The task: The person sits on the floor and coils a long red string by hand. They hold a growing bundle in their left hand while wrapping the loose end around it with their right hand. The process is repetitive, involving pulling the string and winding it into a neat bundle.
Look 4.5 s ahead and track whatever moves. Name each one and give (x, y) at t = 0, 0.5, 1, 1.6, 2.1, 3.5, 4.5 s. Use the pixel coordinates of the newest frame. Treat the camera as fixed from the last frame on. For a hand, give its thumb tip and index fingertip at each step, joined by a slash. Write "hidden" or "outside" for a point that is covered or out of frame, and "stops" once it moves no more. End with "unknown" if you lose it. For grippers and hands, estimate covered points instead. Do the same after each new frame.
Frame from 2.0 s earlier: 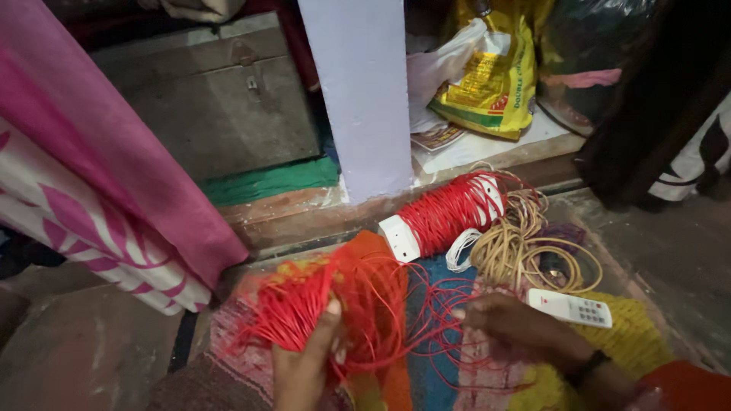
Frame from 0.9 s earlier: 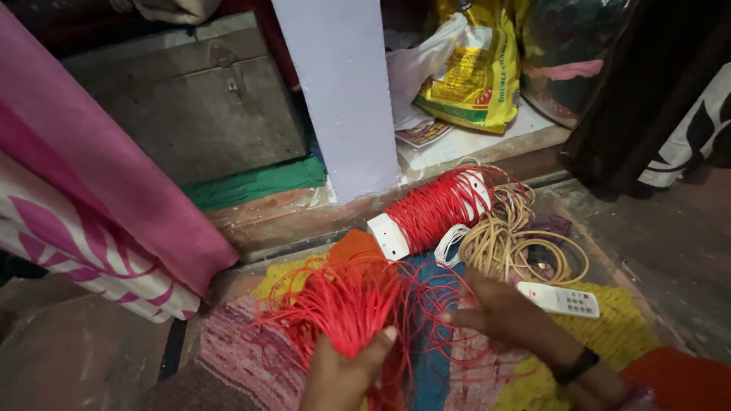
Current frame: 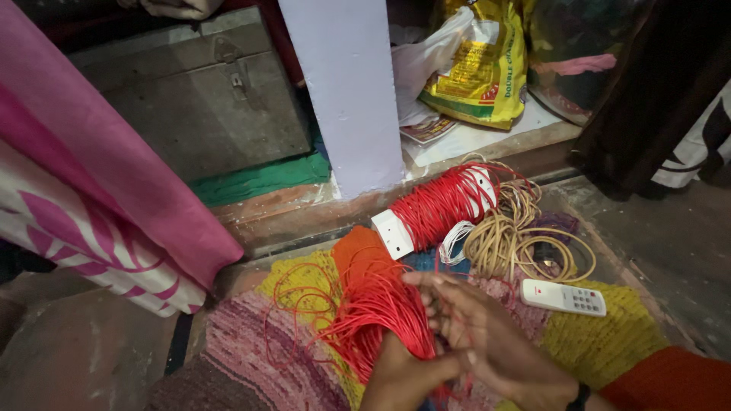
coiled bundle of red string: (379, 322) (386, 330) (336, 310) (323, 305) (239, 324) (253, 320) (388, 321)
left hand: (473, 361)/(447, 302) (416, 323)/(416, 305) (331, 303)/(338, 290) (300, 302)/(312, 297) (208, 325)/(219, 320) (309, 318)/(300, 315) (446, 338)/(438, 305)
right hand: (441, 283)/(414, 283) (444, 292)/(419, 290) (405, 371)/(404, 351) (418, 371)/(429, 367) (427, 374)/(406, 353) (464, 293)/(473, 298) (445, 290)/(436, 289)

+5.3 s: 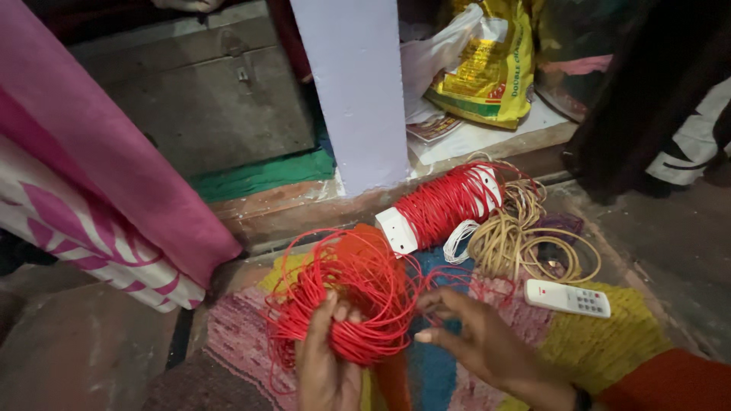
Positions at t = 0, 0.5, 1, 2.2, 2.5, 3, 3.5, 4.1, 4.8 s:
coiled bundle of red string: (343, 306) (307, 307) (216, 328) (213, 331) (235, 318) (333, 306) (382, 308) (377, 314) (293, 311)
left hand: (329, 299)/(334, 297) (271, 307)/(280, 306) (177, 334)/(186, 331) (188, 331)/(192, 328) (299, 312)/(295, 309) (398, 306)/(394, 305) (453, 328)/(435, 293) (368, 305)/(365, 292) (260, 308)/(272, 308)
right hand: (423, 336)/(418, 305) (419, 340)/(412, 303) (501, 278)/(497, 269) (458, 308)/(466, 314) (461, 290)/(462, 301) (457, 281)/(453, 288) (439, 292)/(430, 294) (452, 282)/(438, 273) (428, 335)/(429, 337)

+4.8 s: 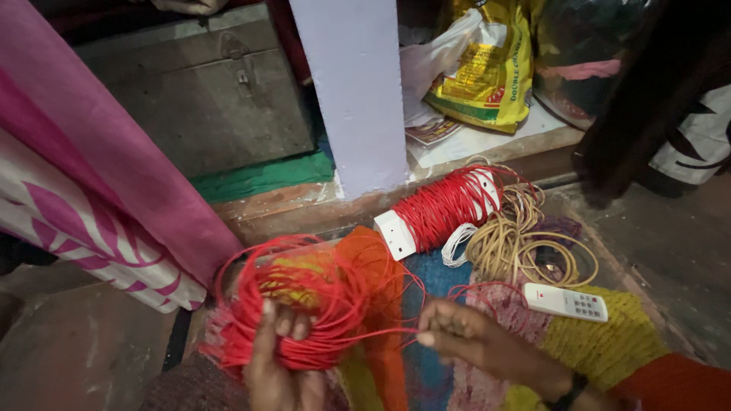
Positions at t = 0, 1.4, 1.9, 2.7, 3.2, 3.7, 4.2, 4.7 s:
coiled bundle of red string: (294, 311) (228, 331) (315, 311) (365, 306) (326, 307) (246, 265) (345, 284) (321, 264)
left hand: (261, 307)/(273, 307) (259, 313)/(236, 298) (377, 312)/(361, 300) (417, 317)/(415, 296) (318, 296)/(317, 293) (200, 273)/(208, 283) (343, 261)/(338, 259) (310, 255)/(306, 254)
right hand: (428, 336)/(429, 339) (491, 299)/(515, 305) (473, 280)/(475, 286) (439, 299)/(422, 302) (423, 368)/(412, 336) (546, 308)/(549, 315) (417, 322)/(410, 326) (470, 309)/(482, 320)

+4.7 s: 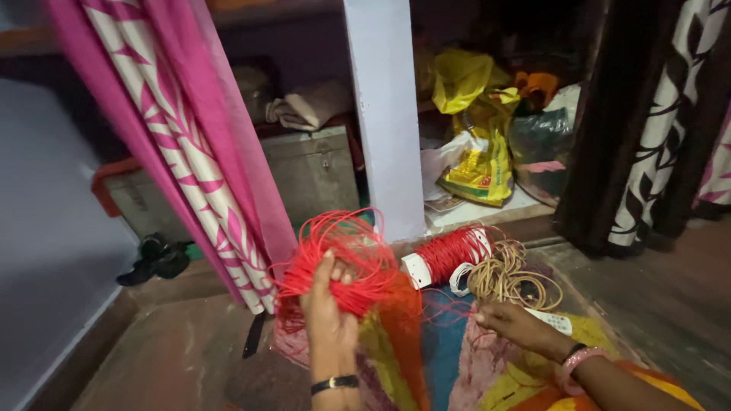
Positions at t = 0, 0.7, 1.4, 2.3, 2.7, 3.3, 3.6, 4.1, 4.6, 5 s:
coiled bundle of red string: (339, 268) (334, 317) (383, 330) (374, 331) (337, 320) (229, 337) (242, 331) (317, 309) (349, 320) (343, 324)
left hand: (331, 256)/(327, 256) (380, 313)/(377, 310) (429, 339)/(423, 315) (383, 324)/(381, 312) (323, 314)/(327, 307) (206, 334)/(209, 336) (275, 318)/(265, 311) (360, 316)/(352, 307) (382, 330)/(379, 328) (378, 331)/(376, 336)
right hand: (479, 318)/(491, 329) (462, 305)/(468, 312) (431, 292)/(423, 296) (436, 297)/(414, 288) (414, 354)/(409, 305) (470, 306)/(487, 328) (480, 289)/(487, 302) (468, 287)/(470, 295) (460, 282)/(456, 277) (459, 278)/(452, 271)

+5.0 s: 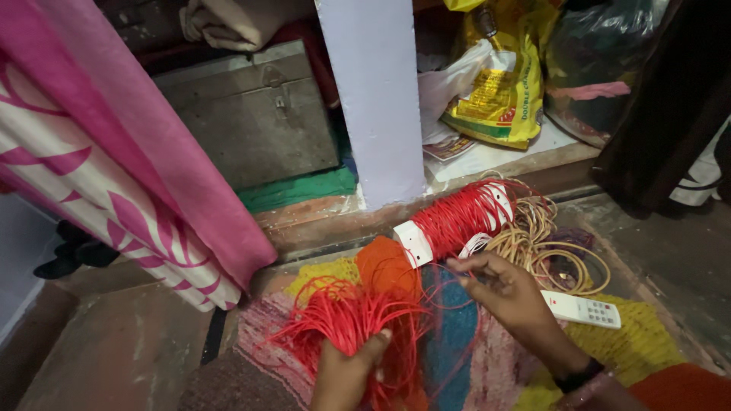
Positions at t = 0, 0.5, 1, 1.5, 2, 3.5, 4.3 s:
coiled bundle of red string: (348, 326) (332, 330) (293, 338) (272, 339) (361, 326) (288, 335) (303, 330)
left hand: (384, 334)/(382, 339) (369, 331)/(369, 334) (319, 325)/(318, 320) (317, 321)/(311, 320) (414, 336)/(416, 331) (310, 319)/(308, 313) (335, 313)/(333, 315)
right hand: (466, 280)/(459, 272) (476, 278)/(467, 281) (505, 259)/(492, 251) (459, 300)/(484, 314) (462, 294)/(450, 292) (515, 299)/(494, 291) (439, 326)/(427, 281)

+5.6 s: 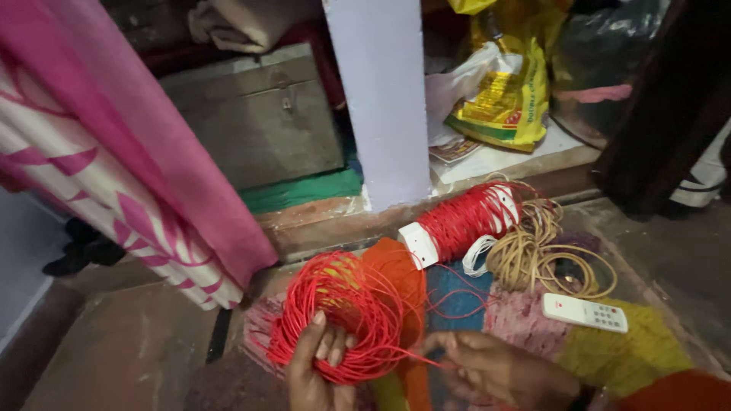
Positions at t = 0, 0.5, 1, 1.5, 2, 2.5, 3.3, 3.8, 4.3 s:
coiled bundle of red string: (339, 320) (272, 331) (239, 344) (298, 327) (284, 325) (349, 321) (345, 323) (401, 337) (383, 345)
left hand: (315, 319)/(317, 321) (245, 329)/(249, 321) (214, 344)/(222, 343) (291, 321)/(292, 331) (322, 325)/(319, 328) (395, 341)/(387, 335) (393, 333)/(390, 329) (457, 355)/(449, 321) (392, 326)/(391, 317)
right hand: (453, 336)/(429, 355) (487, 316)/(503, 331) (526, 294)/(556, 291) (422, 375)/(423, 367) (472, 314)/(483, 325) (490, 290)/(483, 294) (444, 301)/(439, 297) (454, 293)/(453, 298) (449, 310)/(435, 308)

